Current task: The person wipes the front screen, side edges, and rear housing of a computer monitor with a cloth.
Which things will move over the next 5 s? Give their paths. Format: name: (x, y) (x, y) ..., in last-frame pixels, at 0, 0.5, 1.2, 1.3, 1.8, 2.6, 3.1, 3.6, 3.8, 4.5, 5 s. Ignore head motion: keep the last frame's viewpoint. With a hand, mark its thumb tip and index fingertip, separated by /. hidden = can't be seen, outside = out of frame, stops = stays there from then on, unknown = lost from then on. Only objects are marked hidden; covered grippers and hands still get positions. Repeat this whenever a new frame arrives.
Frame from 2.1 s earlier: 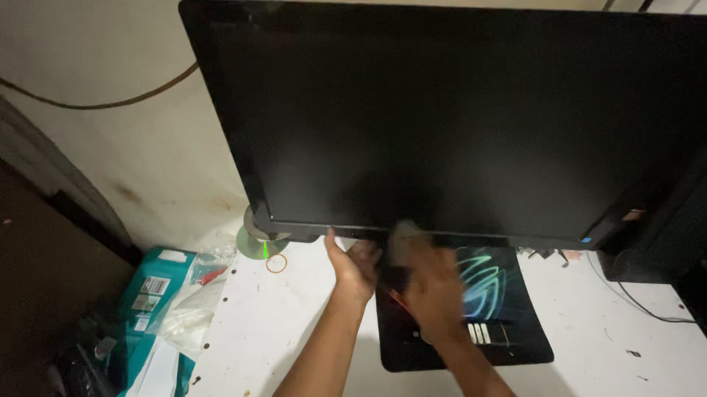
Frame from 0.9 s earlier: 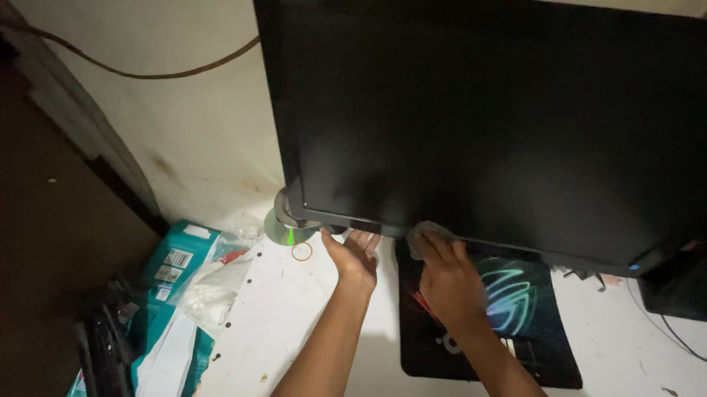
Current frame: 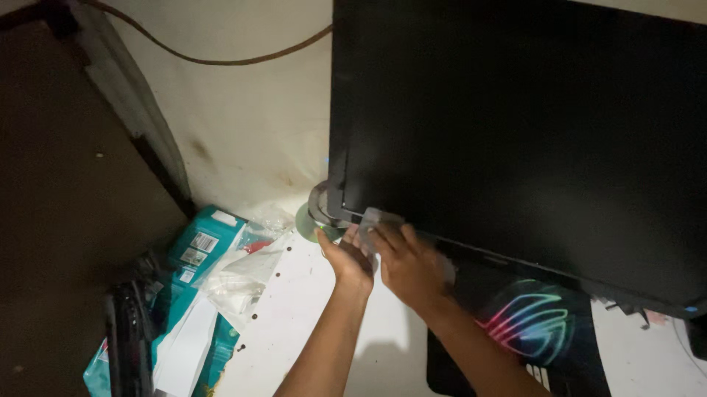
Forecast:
grey and yellow cloth: (389, 232) (333, 194) (350, 221) (349, 227) (396, 243) (395, 213) (375, 213) (443, 237) (393, 214) (519, 263) (454, 243)
left hand: (317, 231)/(359, 221) (288, 244)/(325, 223) (277, 227)/(302, 217) (277, 225)/(300, 220) (323, 221)/(337, 216) (321, 250)/(356, 234) (334, 265)/(379, 238) (344, 269)/(383, 245) (346, 271)/(386, 241) (398, 262)/(429, 248) (411, 267)/(434, 242)
right hand: (386, 253)/(375, 231) (317, 235)/(307, 189) (334, 255)/(339, 245) (331, 253)/(336, 243) (385, 270)/(379, 255) (396, 264)/(396, 245) (383, 256)/(376, 239) (448, 291)/(444, 275) (397, 262)/(393, 247) (520, 308)/(517, 295) (449, 271)/(445, 257)

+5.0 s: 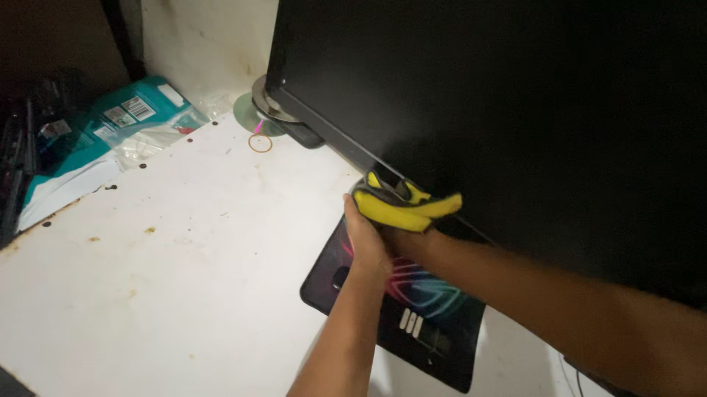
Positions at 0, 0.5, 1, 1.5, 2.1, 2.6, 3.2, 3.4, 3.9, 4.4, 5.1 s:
grey and yellow cloth: (402, 206) (496, 267) (444, 230) (570, 294) (598, 309) (633, 339) outside (685, 297) outside outside (676, 223)
left hand: (346, 196)/(380, 187) (395, 205)/(427, 212) (391, 210)/(427, 206) (459, 225)/(472, 237) (530, 243)/(514, 262) (574, 276)/(536, 293) outside/(671, 228) (700, 337)/(663, 238) outside outside (618, 204)/(670, 110)
right hand: (388, 232)/(389, 218) (434, 265)/(434, 250) (447, 265)/(449, 248) (564, 334)/(563, 310) (583, 345)/(573, 316) (593, 375)/(583, 345) outside (615, 320)/(617, 284) outside (657, 280)/(651, 243) (627, 246)/(611, 209)

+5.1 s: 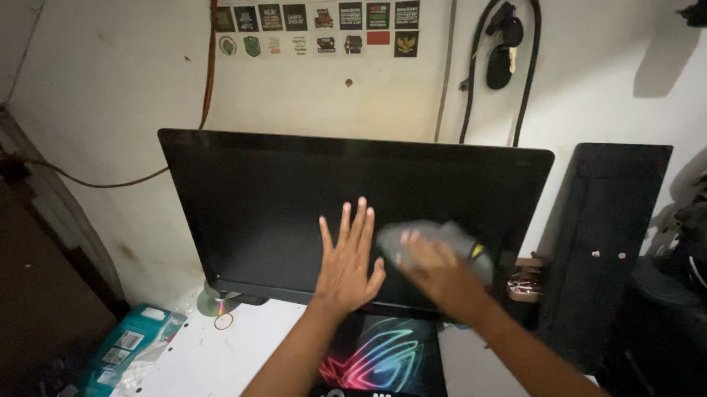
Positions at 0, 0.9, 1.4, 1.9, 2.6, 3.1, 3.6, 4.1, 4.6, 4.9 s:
grey and yellow cloth: (435, 247) (412, 285) (428, 180) (393, 290) (385, 263) (392, 196) (374, 275) (369, 181) (360, 276) (347, 205)
left hand: (381, 262)/(367, 208) (355, 308)/(343, 252) (347, 304)/(333, 250) (337, 306)/(323, 247) (330, 305)/(316, 247) (325, 291)/(305, 239) (326, 280)/(291, 233) (320, 282)/(278, 245) (317, 291)/(280, 253) (307, 284)/(270, 247)
right hand: (423, 273)/(397, 258) (407, 316)/(377, 300) (418, 199)/(392, 175) (377, 315)/(354, 302) (374, 279)/(351, 257) (381, 219)/(354, 198) (358, 301)/(342, 291) (357, 201)/(334, 176) (352, 304)/(327, 291) (332, 222)/(312, 203)

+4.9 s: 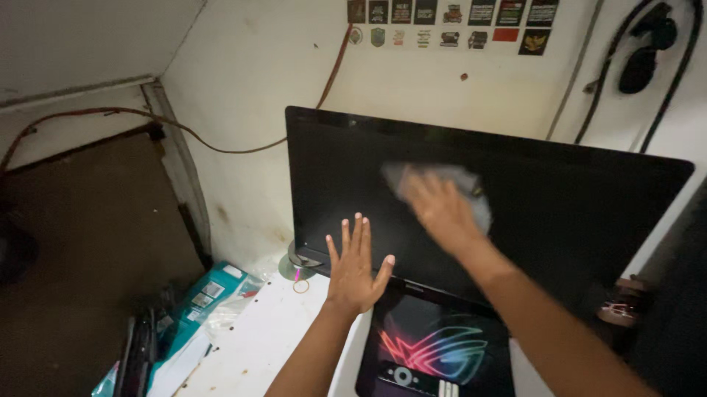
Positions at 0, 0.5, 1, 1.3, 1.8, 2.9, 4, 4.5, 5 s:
grey and yellow cloth: (440, 192) (405, 251) (416, 161) (387, 214) (379, 206) (339, 162) (322, 209) (303, 154) (317, 258)
left hand: (391, 258)/(362, 218) (350, 270)/(347, 215) (344, 263)/(337, 208) (341, 265)/(332, 213) (323, 262)/(313, 211) (304, 255)/(282, 209) (292, 220)/(286, 186) (284, 205)/(295, 196) (268, 194)/(291, 199)
right hand: (422, 206)/(407, 184) (385, 269)/(371, 256) (397, 179)/(383, 156) (373, 230)/(359, 208) (370, 223)/(352, 201) (326, 177)/(314, 157) (311, 224)/(308, 201) (298, 169)/(285, 137) (301, 264)/(302, 256)

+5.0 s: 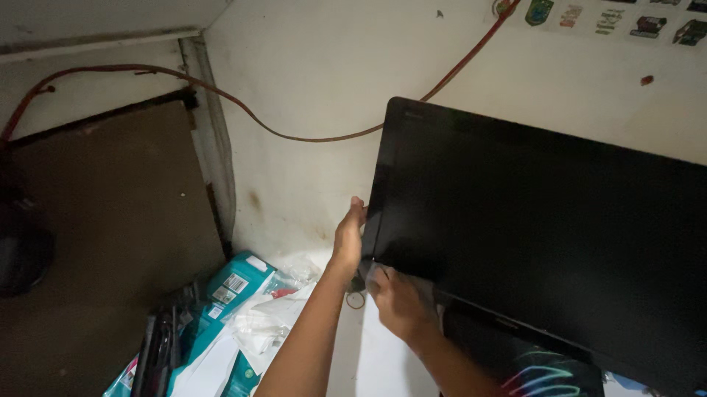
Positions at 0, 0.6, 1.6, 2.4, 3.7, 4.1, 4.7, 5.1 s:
grey and yellow cloth: (398, 285) (452, 203) (461, 199) (559, 338) outside outside outside outside
left hand: (355, 200)/(369, 206) (395, 189)/(370, 164) (453, 193)/(417, 146) (566, 358)/(529, 308) outside outside outside outside
right hand: (377, 289)/(377, 277) (411, 216)/(407, 186) (422, 214)/(424, 182) (518, 355)/(504, 331) outside outside outside outside

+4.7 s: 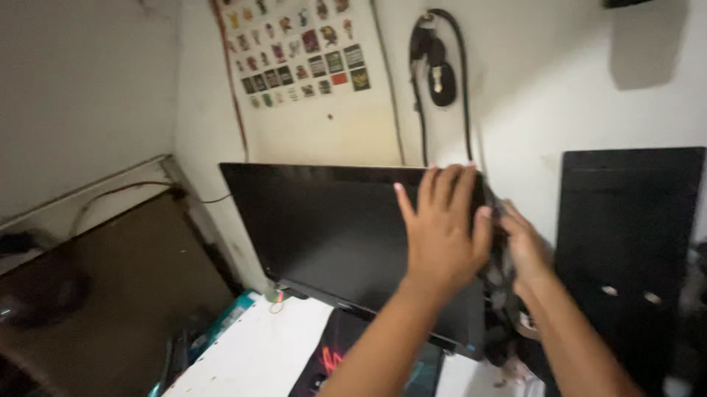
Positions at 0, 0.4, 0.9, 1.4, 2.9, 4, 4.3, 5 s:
grey and yellow cloth: (499, 248) (480, 212) (448, 188) (397, 178) (488, 289) (494, 296) (473, 173) (401, 158)
left hand: (484, 211)/(469, 167) (487, 200)/(468, 167) (491, 192)/(467, 171) (493, 196)/(470, 174) (495, 256)/(511, 204) (484, 255)/(494, 201) (483, 227)/(458, 164) (406, 230)/(374, 178)
right hand: (498, 212)/(485, 194) (491, 205)/(475, 190) (456, 181)/(438, 178) (427, 191)/(408, 184) (491, 269)/(485, 250) (492, 277)/(493, 261) (491, 167)/(476, 143) (387, 145)/(364, 133)

